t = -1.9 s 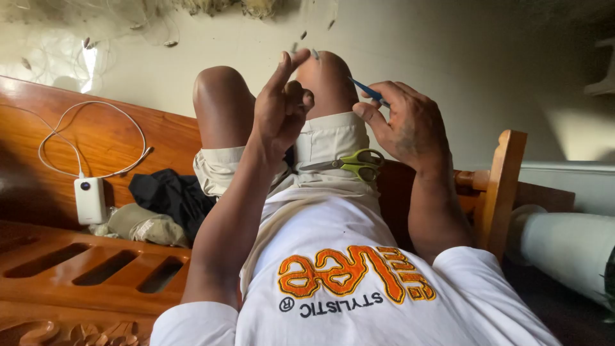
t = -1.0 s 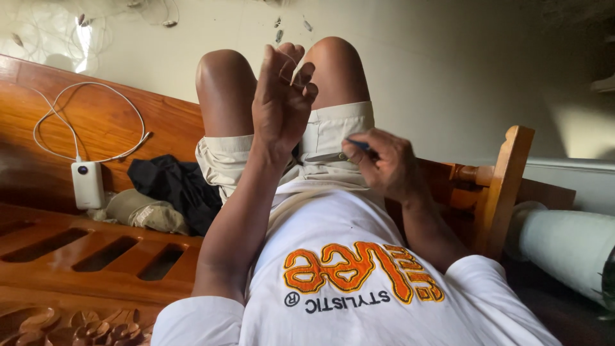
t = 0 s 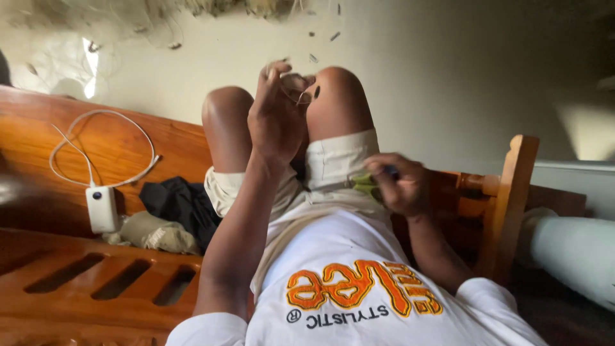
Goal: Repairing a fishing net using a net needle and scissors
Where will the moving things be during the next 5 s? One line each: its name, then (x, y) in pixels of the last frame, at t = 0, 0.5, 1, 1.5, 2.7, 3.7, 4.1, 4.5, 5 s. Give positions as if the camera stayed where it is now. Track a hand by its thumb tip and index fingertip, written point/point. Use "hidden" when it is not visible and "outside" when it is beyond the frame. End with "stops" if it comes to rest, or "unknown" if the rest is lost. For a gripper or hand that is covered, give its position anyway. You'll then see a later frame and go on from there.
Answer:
blue net needle: (391, 172) (402, 160) (394, 183) (395, 199) (379, 174) (463, 276) (441, 220) (411, 79) (396, 70)
fishing net with lead sinkers: (296, 86) (277, 88) (309, 79) (296, 110) (348, 139) (328, 129) (329, 127) (335, 140) (326, 147)
left hand: (275, 73)/(285, 70) (274, 98)/(266, 93) (300, 99)/(305, 87) (277, 123)/(285, 130) (353, 202)/(335, 167) (356, 171)/(324, 155) (358, 171)/(329, 155) (347, 195)/(330, 173) (338, 206)/(324, 192)
right hand: (374, 164)/(369, 164) (383, 150)/(379, 152) (375, 172)/(371, 172) (376, 190)/(373, 189) (381, 172)/(376, 164) (454, 287)/(409, 268) (448, 227)/(447, 210) (435, 55)/(411, 68) (395, 89)/(385, 104)

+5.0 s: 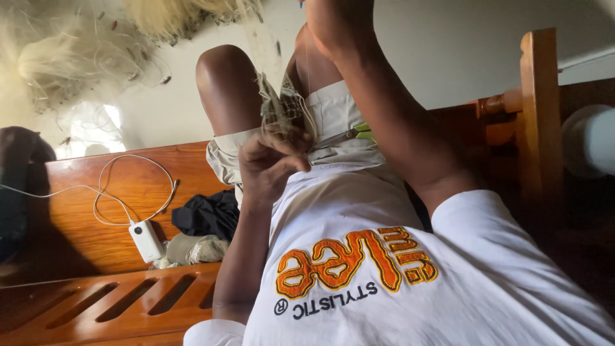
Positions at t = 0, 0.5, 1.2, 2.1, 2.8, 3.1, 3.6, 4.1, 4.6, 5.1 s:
blue net needle: (302, 3) (395, 199) (316, 144) (361, 85) (349, 148) (356, 184) (333, 187) (290, 111) (275, 97) (304, 140)
fishing net with lead sinkers: (279, 111) (276, 100) (274, 95) (239, 86) (219, 101) (231, 101) (250, 98) (242, 86) (249, 84) (252, 79)
left hand: (311, 166)/(293, 156) (311, 127)/(291, 128) (303, 134)/(276, 125) (261, 115)/(249, 115) (235, 137)/(223, 137) (249, 139)/(237, 135) (282, 126)/(268, 125) (266, 111)/(252, 109) (270, 110)/(258, 105) (279, 97)/(265, 92)
right hand: (310, 23)/(308, 43) (365, 201)/(349, 194) (326, 148)/(318, 140) (357, 92)/(348, 67) (327, 157)/(332, 151) (323, 193)/(317, 189) (297, 190)/(287, 186) (300, 107)/(281, 82) (279, 86)/(285, 76) (303, 177)/(289, 160)

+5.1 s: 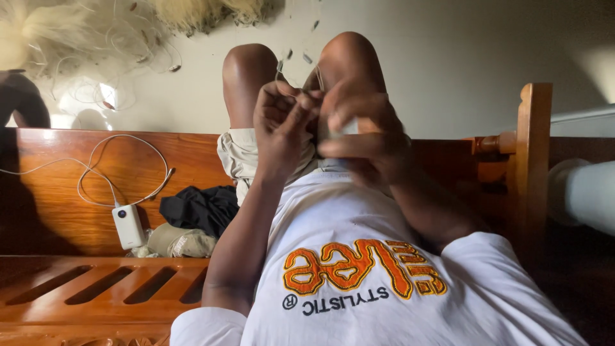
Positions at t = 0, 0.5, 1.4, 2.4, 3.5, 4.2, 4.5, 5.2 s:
blue net needle: (330, 143) (341, 178) (313, 89) (353, 136) (296, 117) (323, 145) (316, 171) (330, 184)
fishing net with lead sinkers: (285, 77) (272, 73) (279, 78) (268, 80) (272, 90) (256, 81) (261, 85) (269, 96)
left hand: (308, 98)/(295, 92) (280, 98)/(270, 90) (284, 111)/(282, 105) (277, 115)/(264, 104) (263, 119)/(271, 115) (257, 110)/(253, 102) (260, 116)/(256, 110) (270, 125)/(265, 119)
right hand: (333, 176)/(321, 158) (327, 181)/(317, 169) (313, 84)/(314, 87) (343, 148)/(343, 136) (297, 123)/(289, 102) (309, 145)/(309, 135) (302, 174)/(298, 169) (319, 181)/(312, 183)

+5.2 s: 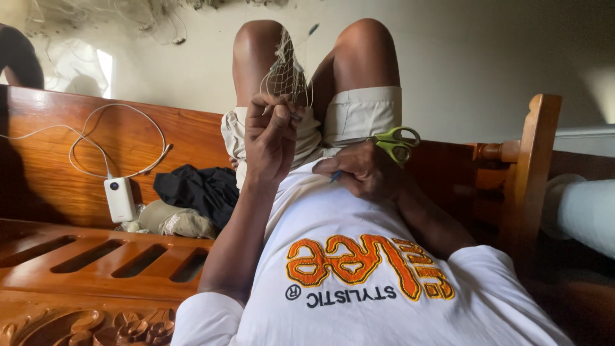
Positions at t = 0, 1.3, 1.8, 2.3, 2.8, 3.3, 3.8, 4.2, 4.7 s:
blue net needle: (337, 175) (308, 74) (298, 66) (435, 43) (381, 96) (376, 151) (328, 82) (322, 85) (337, 102)
fishing net with lead sinkers: (284, 77) (282, 55) (281, 47) (282, 46) (281, 57) (286, 64) (285, 57) (287, 51) (325, 53)
left hand: (282, 107)/(277, 101) (275, 74)/(277, 80) (279, 63)/(282, 70) (281, 66)/(284, 72) (293, 90)/(281, 80) (296, 94)/(286, 86) (287, 93)/(280, 82) (294, 87)/(289, 78) (329, 73)/(323, 67)
right hand: (327, 171)/(319, 172) (315, 60)/(322, 59) (315, 72)/(302, 68) (406, 48)/(363, 32) (369, 103)/(367, 85) (359, 148)/(346, 148) (331, 79)/(331, 67) (328, 83)/(328, 82) (333, 111)/(322, 80)

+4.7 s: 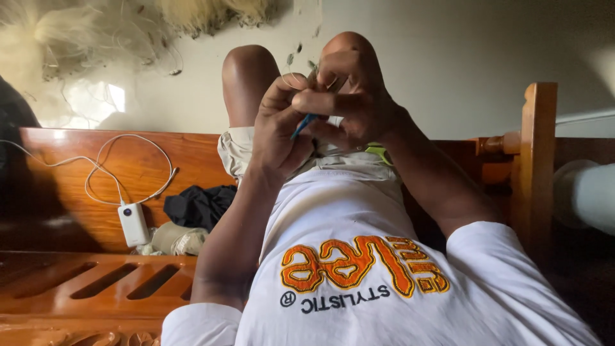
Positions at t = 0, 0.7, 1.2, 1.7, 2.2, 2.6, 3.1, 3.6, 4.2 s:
blue net needle: (307, 119) (314, 107) (303, 83) (302, 111) (313, 136) (393, 170) (293, 97) (290, 92) (414, 83)
fishing net with lead sinkers: (300, 75) (282, 84) (279, 85) (269, 81) (255, 70) (256, 69) (259, 76) (263, 82) (255, 77)
left hand: (306, 92)/(300, 87) (301, 111)/(293, 103) (300, 109)/(291, 107) (291, 107)/(278, 107) (266, 88)/(258, 79) (258, 95)/(257, 80) (260, 105)/(260, 94) (271, 109)/(270, 102) (254, 108)/(253, 99)
right hand: (304, 128)/(292, 101) (312, 132)/(301, 118) (315, 124)/(324, 107) (312, 150)/(322, 134) (339, 185)/(335, 172) (401, 202)/(393, 185) (298, 94)/(290, 79) (296, 94)/(296, 81) (412, 90)/(408, 82)

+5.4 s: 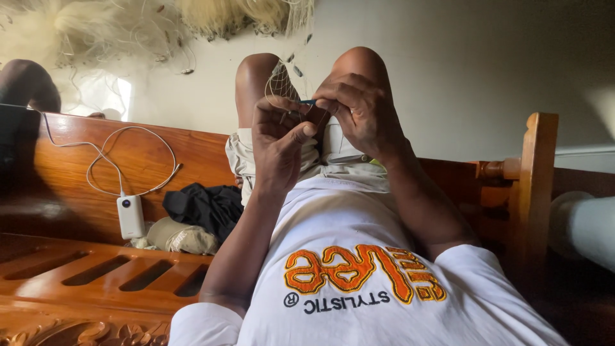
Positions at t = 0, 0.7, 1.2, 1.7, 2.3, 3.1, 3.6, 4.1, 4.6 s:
blue net needle: (309, 102) (307, 113) (370, 102) (332, 157) (329, 173) (317, 129) (309, 96) (297, 91) (397, 22)
fishing net with lead sinkers: (281, 83) (293, 88) (286, 84) (282, 89) (292, 103) (286, 93) (283, 84) (288, 70) (280, 75)
left hand: (314, 121)/(287, 106) (295, 110)/(297, 109) (291, 109)/(288, 104) (290, 117)/(284, 112) (297, 129)/(292, 125) (306, 127)/(289, 119) (282, 98)/(282, 107) (290, 97)/(285, 95) (279, 95)/(280, 101)
right hand: (319, 98)/(314, 94) (314, 117)/(306, 101) (360, 105)/(363, 87) (319, 156)/(313, 149) (318, 174)/(316, 173) (335, 165)/(318, 156) (315, 99)/(317, 92) (301, 90)/(291, 78) (409, 18)/(402, 25)

